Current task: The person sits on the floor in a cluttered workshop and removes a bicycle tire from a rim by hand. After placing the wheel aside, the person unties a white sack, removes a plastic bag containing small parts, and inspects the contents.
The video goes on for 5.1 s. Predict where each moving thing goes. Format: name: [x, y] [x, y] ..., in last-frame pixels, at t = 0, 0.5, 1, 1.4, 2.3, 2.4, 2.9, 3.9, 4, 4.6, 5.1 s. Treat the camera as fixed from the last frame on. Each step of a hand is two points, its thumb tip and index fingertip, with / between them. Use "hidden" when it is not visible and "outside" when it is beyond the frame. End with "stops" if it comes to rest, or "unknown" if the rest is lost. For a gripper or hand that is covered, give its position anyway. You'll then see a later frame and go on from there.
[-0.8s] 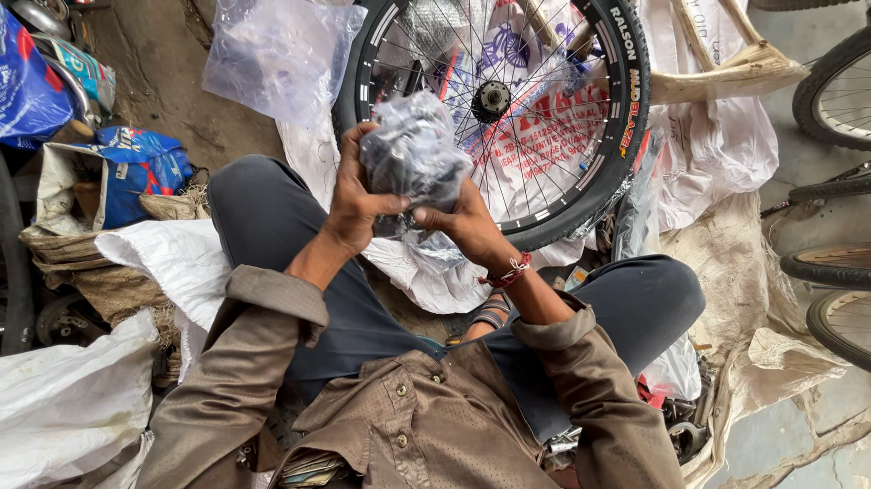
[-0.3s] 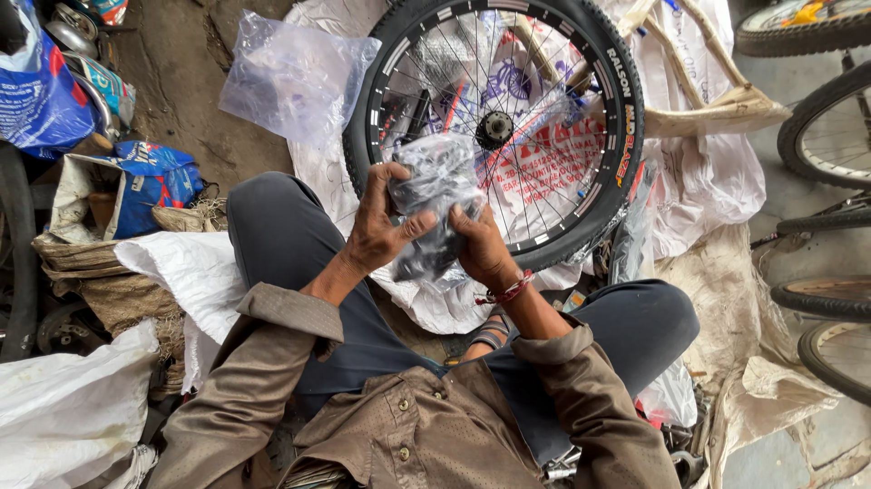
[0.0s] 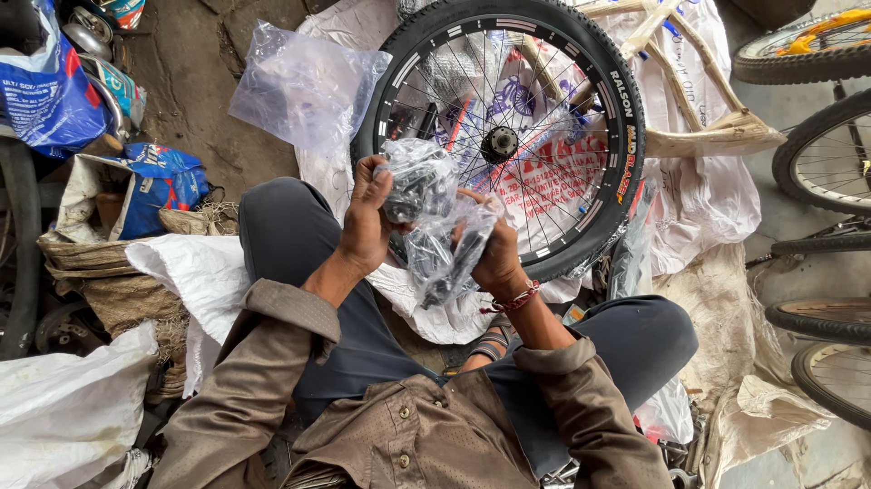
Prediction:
plastic-wrapped black derailleur: [416, 181] [444, 195] [427, 188] [231, 134] [232, 142] [241, 141] [306, 169] [397, 223] [398, 235] [382, 228] [421, 234]
slim plastic-wrapped black bike part: [453, 253] [455, 276] [443, 278] [429, 256] [570, 150] [622, 173] [545, 305] [510, 285] [495, 287] [467, 268] [486, 266]
clear plastic zip bag: [308, 87] [308, 87] [308, 87] [308, 87] [434, 172] [472, 201] [472, 201] [472, 201] [472, 201] [451, 193] [481, 214]
left hand: [384, 175]/[390, 170] [414, 201]/[408, 168] [429, 215]/[432, 173] [224, 168]/[238, 114] [210, 165]/[234, 128] [217, 165]/[243, 130] [280, 189]/[322, 158] [371, 237]/[408, 195] [374, 255]/[414, 212] [355, 244]/[402, 206] [426, 240]/[424, 220]
right hand: [479, 214]/[460, 193] [481, 216]/[455, 230] [456, 231]/[442, 218] [417, 219]/[406, 204] [576, 129]/[568, 121] [617, 141]/[618, 133] [519, 267]/[530, 259] [483, 253]/[492, 258] [464, 268]/[476, 249] [445, 228]/[459, 245] [460, 227]/[465, 243]

